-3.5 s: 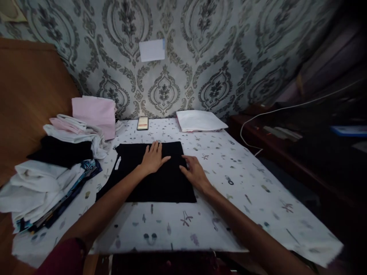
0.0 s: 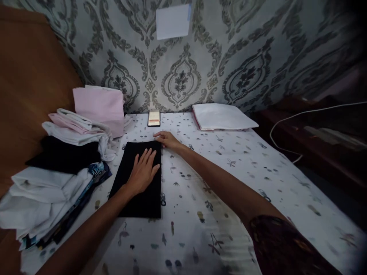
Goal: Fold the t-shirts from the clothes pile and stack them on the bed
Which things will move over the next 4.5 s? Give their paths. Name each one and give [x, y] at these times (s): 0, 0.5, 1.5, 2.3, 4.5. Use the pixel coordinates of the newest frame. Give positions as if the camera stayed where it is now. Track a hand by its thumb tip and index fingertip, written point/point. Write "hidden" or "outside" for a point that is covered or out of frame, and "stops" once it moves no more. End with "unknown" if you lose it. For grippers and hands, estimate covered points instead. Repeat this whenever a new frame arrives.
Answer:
black t-shirt: [138, 180] [138, 175] [134, 181] [180, 184] [217, 113]
left hand: [158, 166]/[156, 153] [162, 203]/[167, 186] [145, 152]/[144, 146] [156, 165]/[156, 159] [222, 112]/[211, 106]
right hand: [154, 139]/[153, 138] [155, 139]/[153, 136] [146, 199]/[148, 198] unknown

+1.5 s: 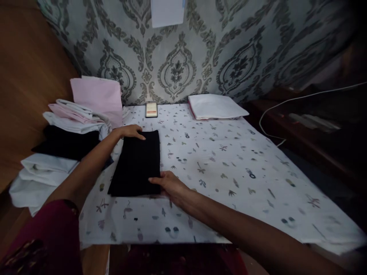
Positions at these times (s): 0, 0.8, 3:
black t-shirt: [136, 164] [178, 165] [213, 101]
left hand: [145, 139]/[144, 135] [156, 149]/[156, 144] [218, 100]/[208, 95]

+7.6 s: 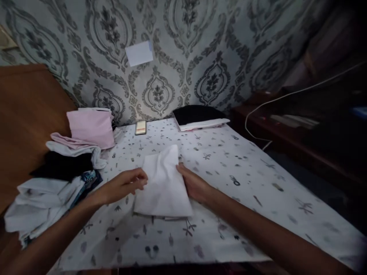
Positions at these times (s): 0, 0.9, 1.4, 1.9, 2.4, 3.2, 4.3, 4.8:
white t-shirt with dark stripes: [162, 185] [157, 163] [175, 173] [174, 186] [178, 192] [174, 180] [176, 176] [164, 175]
left hand: [148, 184]/[149, 187] [110, 153]/[111, 148] [135, 172]/[133, 173] [128, 191]/[126, 191] [147, 166]/[159, 165] [127, 158]/[133, 155] [137, 153]/[138, 152] [112, 198]/[113, 195]
right hand: [173, 163]/[167, 161] [198, 150]/[194, 140] [210, 163]/[210, 159] [222, 183]/[228, 183] [201, 154]/[201, 153] [211, 150]/[203, 142] [198, 148]/[195, 147] [203, 184]/[205, 188]

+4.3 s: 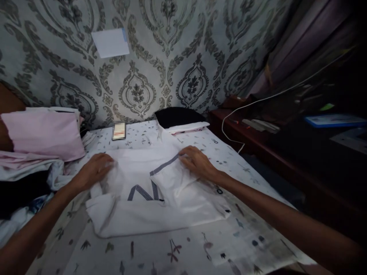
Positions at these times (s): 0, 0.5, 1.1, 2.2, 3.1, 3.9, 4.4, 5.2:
white t-shirt with dark stripes: [158, 189] [143, 195] [149, 218] [170, 206] [169, 208] [167, 204] [163, 212] [157, 211]
left hand: [110, 166]/[113, 163] [71, 238]/[76, 227] [157, 185]/[155, 188] unknown
right hand: [180, 156]/[178, 154] [187, 205]/[189, 207] [223, 209]/[218, 204] [202, 251]/[193, 237] outside outside outside outside

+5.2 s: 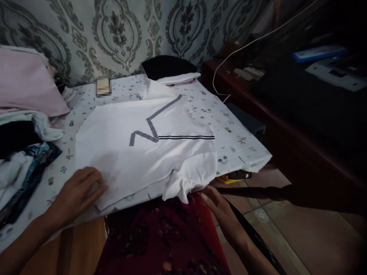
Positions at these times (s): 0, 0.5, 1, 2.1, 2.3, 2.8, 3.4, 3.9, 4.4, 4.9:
white t-shirt with dark stripes: [148, 145] [148, 147] [148, 146] [157, 141] [157, 140] [155, 139] [157, 140] [156, 145] [155, 149] [152, 149]
left hand: [106, 186]/[105, 183] [100, 204]/[110, 202] [193, 182]/[204, 159] [129, 104]/[128, 103] [129, 104]/[127, 102] [117, 105]/[116, 106] [104, 122]/[109, 124] [105, 129]/[110, 129] [104, 130]/[108, 130] [91, 134]/[97, 134]
right hand: [201, 191]/[198, 189] [215, 196]/[206, 192] [219, 176]/[219, 184] [152, 76]/[149, 75] [155, 64]/[154, 64] [160, 65]/[160, 61] [190, 109]/[188, 111] [183, 88]/[185, 97] unknown

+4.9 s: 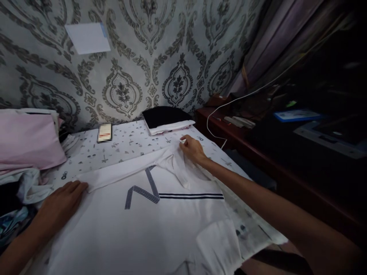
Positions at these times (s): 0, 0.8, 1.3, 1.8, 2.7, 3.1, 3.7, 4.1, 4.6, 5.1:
white t-shirt with dark stripes: [150, 210] [152, 212] [153, 208] [153, 221] [155, 216] [158, 218] [149, 215] [146, 219] [146, 214] [142, 219]
left hand: [81, 192]/[88, 189] [114, 182]/[120, 174] [168, 165]/[172, 155] [169, 199]/[174, 198] [162, 180]/[162, 182] [149, 185]/[152, 178] [91, 185]/[90, 181] [86, 209]/[93, 198] [92, 191]/[92, 179] [77, 181]/[78, 171]
right hand: [181, 146]/[179, 143] [184, 159]/[180, 159] [182, 144]/[178, 143] [181, 143]/[179, 142] [183, 144]/[180, 138] [159, 178]/[153, 168] [152, 172]/[149, 165] [97, 184]/[95, 187] [98, 180]/[93, 181] [110, 177]/[104, 175]

